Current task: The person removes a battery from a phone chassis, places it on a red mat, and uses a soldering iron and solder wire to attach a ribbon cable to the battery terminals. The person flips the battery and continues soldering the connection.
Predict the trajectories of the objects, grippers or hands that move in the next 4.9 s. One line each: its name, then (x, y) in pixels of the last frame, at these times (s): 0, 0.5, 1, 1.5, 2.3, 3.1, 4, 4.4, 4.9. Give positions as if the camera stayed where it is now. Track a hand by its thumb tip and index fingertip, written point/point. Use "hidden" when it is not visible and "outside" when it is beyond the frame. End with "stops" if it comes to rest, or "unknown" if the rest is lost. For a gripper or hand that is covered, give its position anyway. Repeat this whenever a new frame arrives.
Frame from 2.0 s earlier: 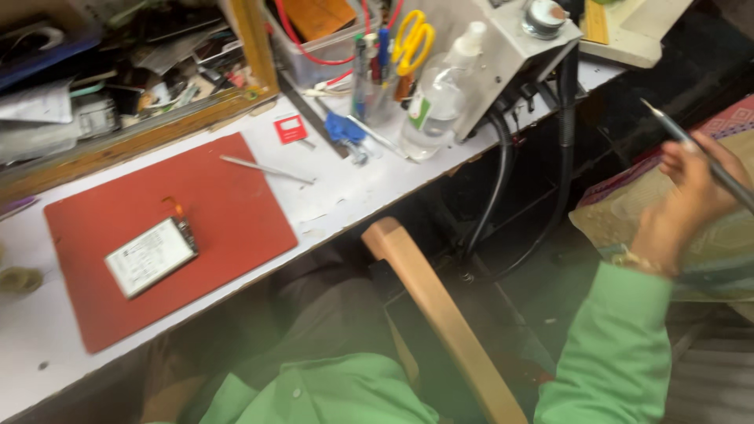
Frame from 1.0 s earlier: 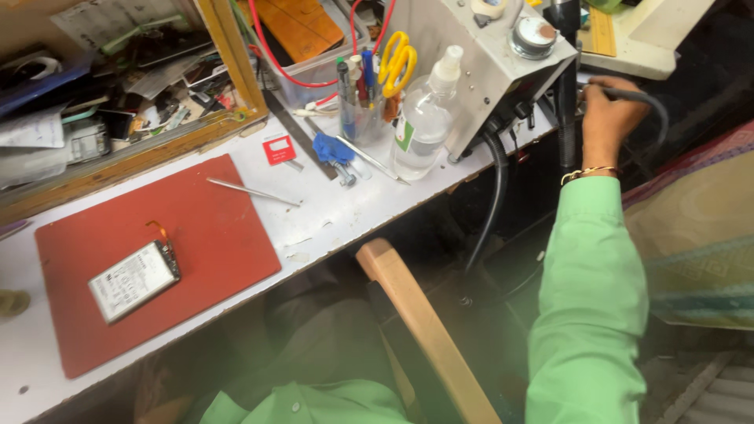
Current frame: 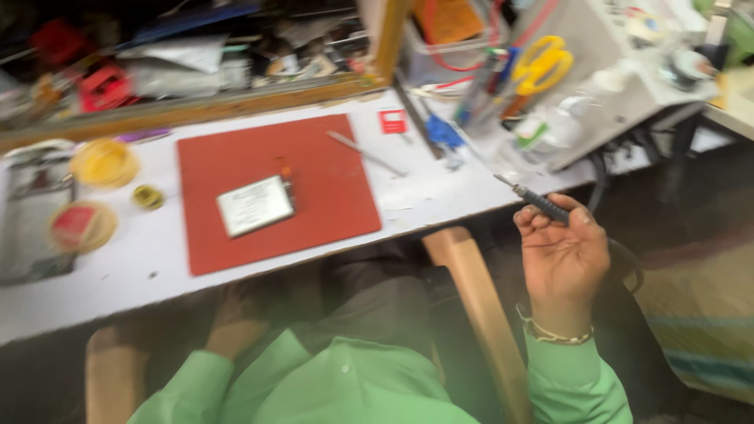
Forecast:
black soldering iron: (548, 207) (396, 187) (382, 180) (374, 190) (361, 206) (352, 211) stops
yellow solder wire spool: (147, 197) (147, 197) (154, 195) (212, 199) (275, 189) stops
left hand: (269, 315)/(267, 293) (250, 321)/(250, 312) (161, 205)/(140, 176) (216, 209)/(206, 184) (266, 201)/(279, 174) (270, 203)/(283, 174) (273, 203)/(283, 175) stops
right hand: (579, 217)/(557, 201) (416, 185)/(397, 178) (393, 174)/(379, 172) (384, 184)/(373, 179) (358, 204)/(351, 195) (343, 209)/(338, 200) stops

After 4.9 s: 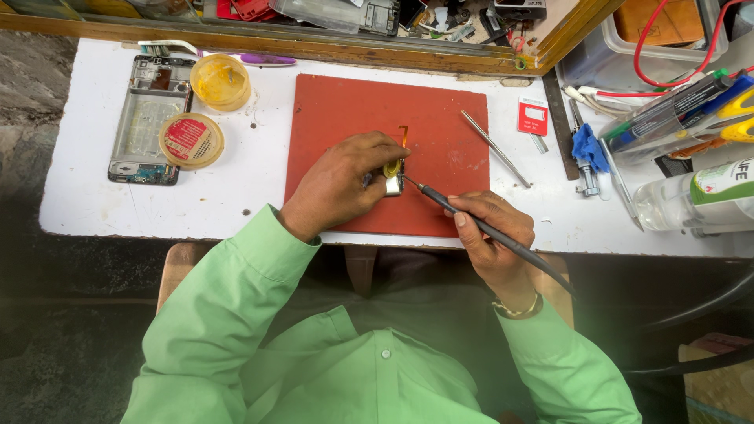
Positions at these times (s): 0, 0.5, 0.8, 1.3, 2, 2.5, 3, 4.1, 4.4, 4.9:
yellow solder wire spool: (391, 168) (392, 168) (394, 169) (394, 171) (326, 140) (250, 152) stops
silver phone battery with ribbon cable: (388, 184) (388, 184) (388, 184) (388, 184) (388, 184) (388, 184) (388, 184) (370, 182) stops
left hand: (388, 180)/(405, 152) (386, 179)/(405, 153) (388, 182)/(406, 154) (387, 181)/(408, 153) (329, 153)/(332, 130) (264, 163)/(246, 153) (342, 165)/(330, 136) (415, 148)/(403, 139) stops

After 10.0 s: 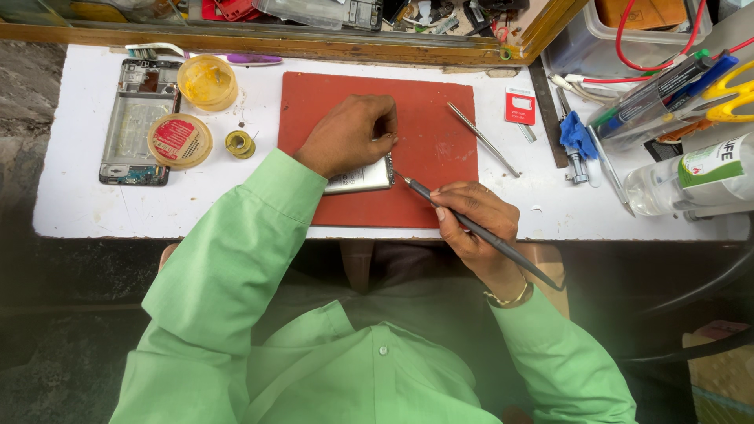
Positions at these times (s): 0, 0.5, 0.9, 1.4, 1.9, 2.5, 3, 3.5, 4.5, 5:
black soldering iron: (451, 211) (454, 213) (452, 212) (454, 212) (452, 212) (452, 211) (451, 209) (451, 209) (452, 211) (482, 197)
left hand: (394, 141)/(384, 134) (392, 139)/(384, 134) (393, 140)/(384, 135) (394, 140)/(385, 133) (394, 140)/(385, 133) (395, 140)/(384, 135) (395, 139)/(385, 132) (394, 139)/(384, 133) (396, 139)/(385, 133) (397, 122)/(382, 115)
right hand: (441, 207)/(439, 196) (443, 207)/(441, 195) (442, 206)/(440, 194) (442, 206)/(440, 197) (442, 206)/(439, 193) (441, 205)/(440, 194) (440, 203)/(438, 192) (441, 204)/(438, 193) (439, 206)/(436, 195) (485, 197)/(477, 174)

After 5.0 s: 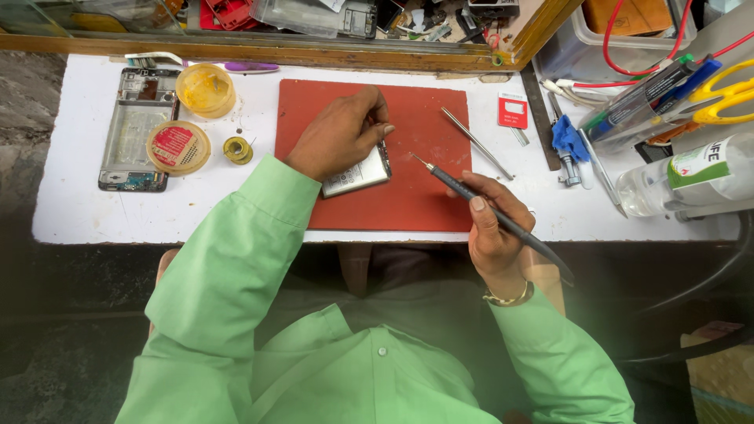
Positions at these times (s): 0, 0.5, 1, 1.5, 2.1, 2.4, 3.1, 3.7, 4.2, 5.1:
black soldering iron: (474, 199) (463, 203) (454, 217) (450, 217) stops
left hand: (391, 126)/(376, 119) (389, 141)/(382, 127) (394, 148)/(396, 119) (376, 198)/(375, 127) (375, 197)/(371, 143) (374, 199)/(372, 153) (376, 196)/(368, 157) stops
right hand: (477, 199)/(469, 176) (456, 203)/(451, 186) (445, 214)/(445, 200) (440, 215)/(440, 203) (438, 215)/(438, 202) stops

